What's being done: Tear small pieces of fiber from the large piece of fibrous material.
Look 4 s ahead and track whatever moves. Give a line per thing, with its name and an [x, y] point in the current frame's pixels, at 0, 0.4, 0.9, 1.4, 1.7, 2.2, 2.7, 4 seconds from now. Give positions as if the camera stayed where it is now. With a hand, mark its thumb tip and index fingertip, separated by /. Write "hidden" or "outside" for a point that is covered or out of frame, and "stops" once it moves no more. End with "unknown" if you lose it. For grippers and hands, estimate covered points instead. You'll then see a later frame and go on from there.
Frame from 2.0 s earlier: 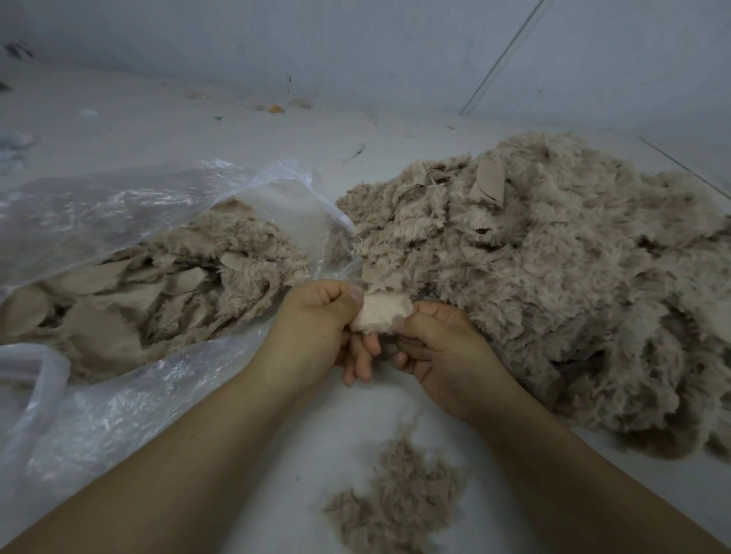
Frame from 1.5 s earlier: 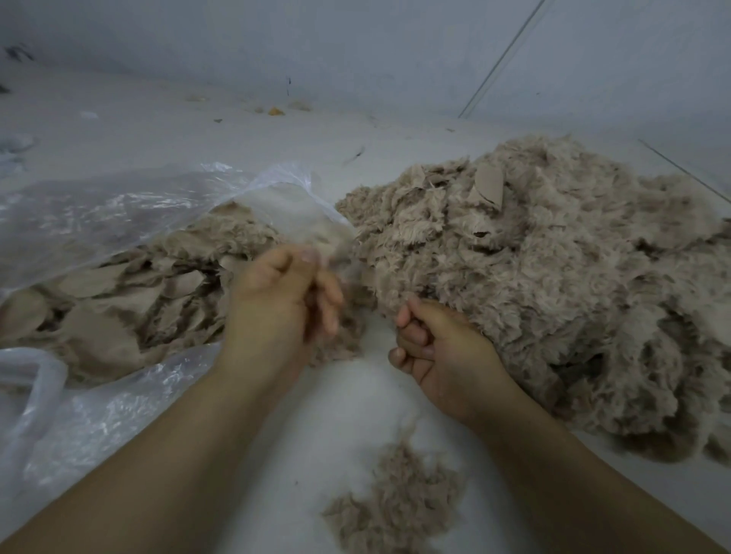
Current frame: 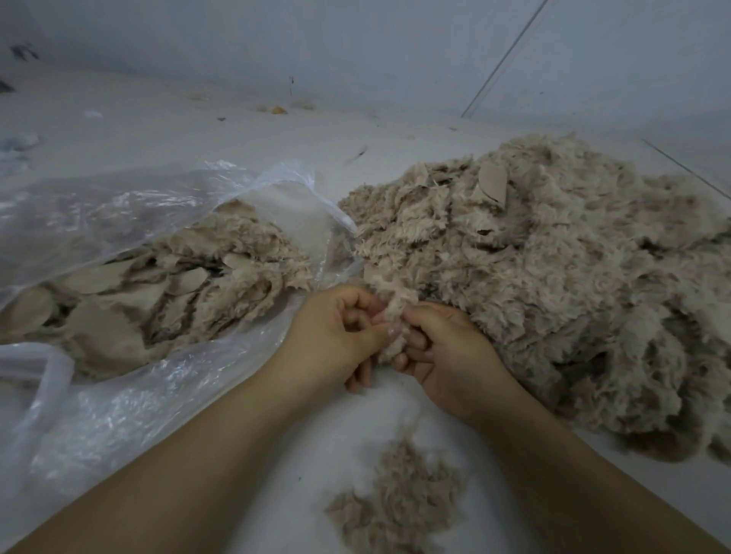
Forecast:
beige furry fabric piece: [394, 318] [390, 326] [384, 323] [386, 327] [378, 354] [389, 335] [389, 316] [165, 213]
left hand: [396, 324]/[385, 318] [363, 326]/[375, 336] [368, 296]/[372, 320] [373, 290]/[373, 314] [395, 304]/[401, 306] [336, 275]/[345, 303] [401, 355]/[359, 373] [371, 296]/[382, 304]
right hand: [398, 310]/[386, 331] [393, 320]/[410, 339] [392, 324]/[416, 340] [387, 332]/[376, 334] [378, 334]/[368, 350] [401, 317]/[426, 340] [399, 299]/[421, 335] [388, 308]/[380, 311]

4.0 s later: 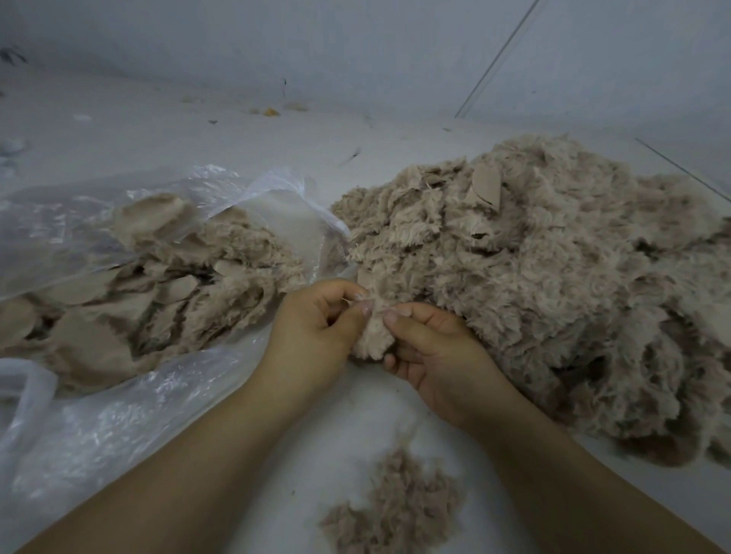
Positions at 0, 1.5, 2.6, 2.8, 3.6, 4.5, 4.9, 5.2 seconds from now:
beige furry fabric piece: [372, 329] [378, 341] [394, 343] [383, 345] [380, 339] [390, 318] [391, 319] [385, 316]
left hand: [365, 302]/[376, 310] [378, 304]/[371, 322] [303, 265]/[310, 277] [409, 310]/[363, 329] [374, 296]/[364, 315] [381, 321]/[359, 332] [369, 342]/[350, 347] [403, 345]/[397, 373]
right hand: [382, 314]/[374, 317] [372, 330]/[369, 334] [386, 318]/[376, 332] [379, 311]/[370, 334] [381, 320]/[406, 346] [385, 309]/[391, 323] [390, 306]/[411, 328] [386, 306]/[384, 344]

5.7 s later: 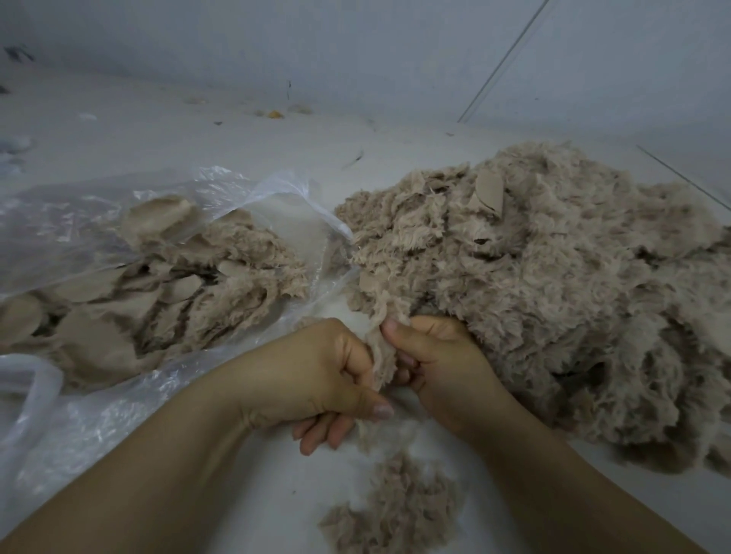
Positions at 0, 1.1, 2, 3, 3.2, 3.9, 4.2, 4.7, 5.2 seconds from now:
beige furry fabric piece: [385, 340] [381, 349] [217, 220] [209, 229] stops
beige furry fabric piece: hidden hidden [335, 341] [377, 347] [378, 354] [371, 338] [378, 352] [372, 347] [383, 337]
left hand: [390, 412]/[353, 424] [370, 310]/[365, 343] [307, 268]/[304, 254] [373, 319]/[372, 331] [398, 314]/[376, 324] [354, 319]/[362, 321] [391, 309]/[376, 329] [375, 295]/[379, 322] [386, 293]/[393, 319]
right hand: [381, 322]/[382, 352] [381, 316]/[364, 340] [398, 306]/[395, 329] [379, 326]/[375, 317] [383, 321]/[381, 324] [387, 311]/[371, 322] [388, 316]/[373, 326] [380, 319]/[375, 334] [383, 315]/[364, 330]

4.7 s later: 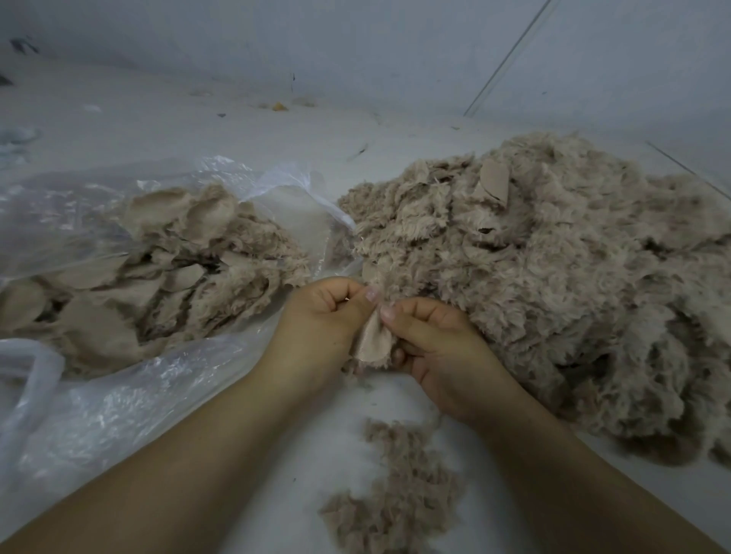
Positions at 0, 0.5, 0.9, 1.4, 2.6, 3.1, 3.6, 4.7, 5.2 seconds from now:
beige furry fabric piece: [373, 337] [385, 326] [397, 307] [394, 306] [188, 179] stops
beige furry fabric piece: hidden hidden hidden hidden hidden [398, 272] [386, 282] [382, 307] [391, 309]
left hand: [377, 284]/[381, 312] [388, 282]/[395, 309] [376, 301]/[368, 318] [366, 330]/[359, 342] [403, 273]/[402, 197] [378, 290]/[390, 294] [372, 280]/[382, 281] [371, 282]/[369, 266] [379, 301]/[378, 261]
right hand: [382, 308]/[377, 324] [386, 304]/[366, 319] [396, 294]/[383, 308] [402, 292]/[406, 310] [433, 272]/[403, 314] [435, 276]/[400, 312] [406, 280]/[390, 307] [397, 288]/[382, 302] [401, 296]/[376, 306]

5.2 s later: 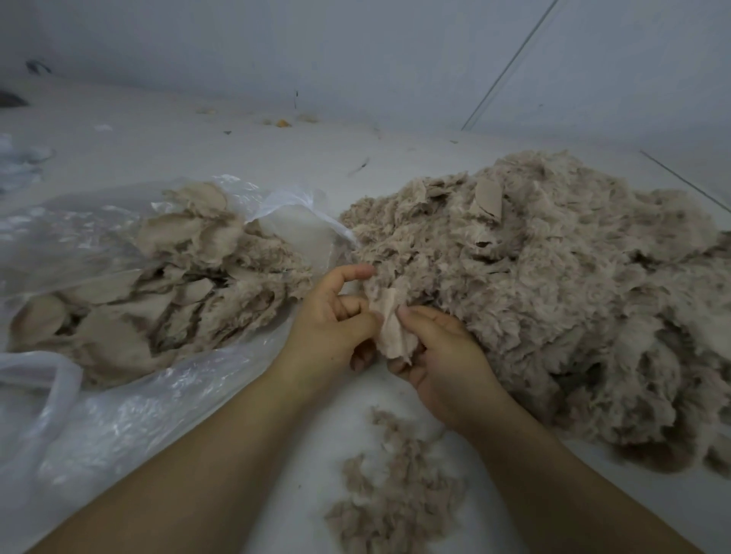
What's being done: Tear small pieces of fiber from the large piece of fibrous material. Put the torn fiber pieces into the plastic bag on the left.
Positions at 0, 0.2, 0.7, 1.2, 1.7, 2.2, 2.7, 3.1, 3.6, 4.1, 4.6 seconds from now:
beige furry fabric piece: [392, 321] [389, 337] [393, 328] [396, 328] [405, 327] [393, 329] [391, 330] hidden hidden hidden hidden
beige furry fabric piece: hidden [373, 279] [373, 279] [373, 279] [373, 279] [373, 279] [373, 279] [371, 282] [380, 287] [375, 329] [372, 338]
left hand: [380, 313]/[379, 275] [385, 304]/[389, 301] [349, 281]/[367, 293] [341, 270]/[357, 276] [321, 261]/[333, 262] [395, 375]/[396, 395] [396, 325]/[377, 356] [346, 282]/[347, 282] [380, 303]/[380, 318] [372, 294]/[373, 307] [374, 285]/[373, 294]
right hand: [401, 308]/[377, 318] [396, 310]/[374, 319] [398, 306]/[369, 313] [397, 305]/[376, 311] [401, 307]/[392, 309] [400, 306]/[382, 318] [399, 304]/[371, 322] [400, 301]/[384, 321] [396, 295]/[377, 325] [372, 331]/[364, 342] [371, 342]/[399, 350]

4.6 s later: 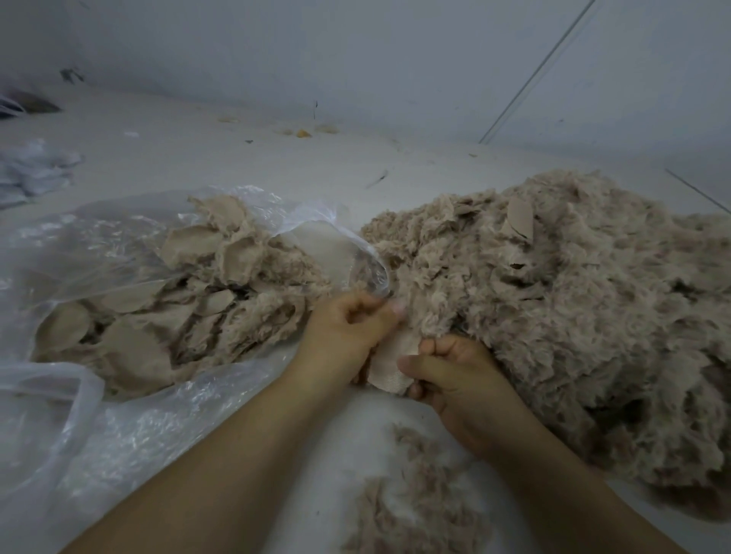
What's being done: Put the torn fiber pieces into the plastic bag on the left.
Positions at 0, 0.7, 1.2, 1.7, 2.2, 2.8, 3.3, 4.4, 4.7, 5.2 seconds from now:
beige furry fabric piece: [394, 358] [402, 371] [404, 348] hidden hidden hidden hidden hidden hidden hidden
beige furry fabric piece: hidden hidden hidden [386, 322] [408, 357] [402, 356] [396, 347] [399, 353] [397, 342] [396, 345]
left hand: [398, 304]/[396, 312] [414, 365]/[403, 362] [392, 327]/[395, 342] [380, 336]/[384, 324] [401, 329]/[419, 348] [401, 317]/[397, 340] [381, 300]/[377, 332] [419, 334]/[403, 370] [410, 350]/[396, 361] [413, 381]/[413, 370]
right hand: [392, 362]/[423, 372] [428, 324]/[406, 340] [411, 330]/[389, 335] [423, 320]/[406, 345] [408, 330]/[393, 335] [407, 332]/[392, 328] [410, 344]/[394, 329] [409, 338]/[398, 342] [406, 333]/[390, 331] [406, 337]/[391, 344]

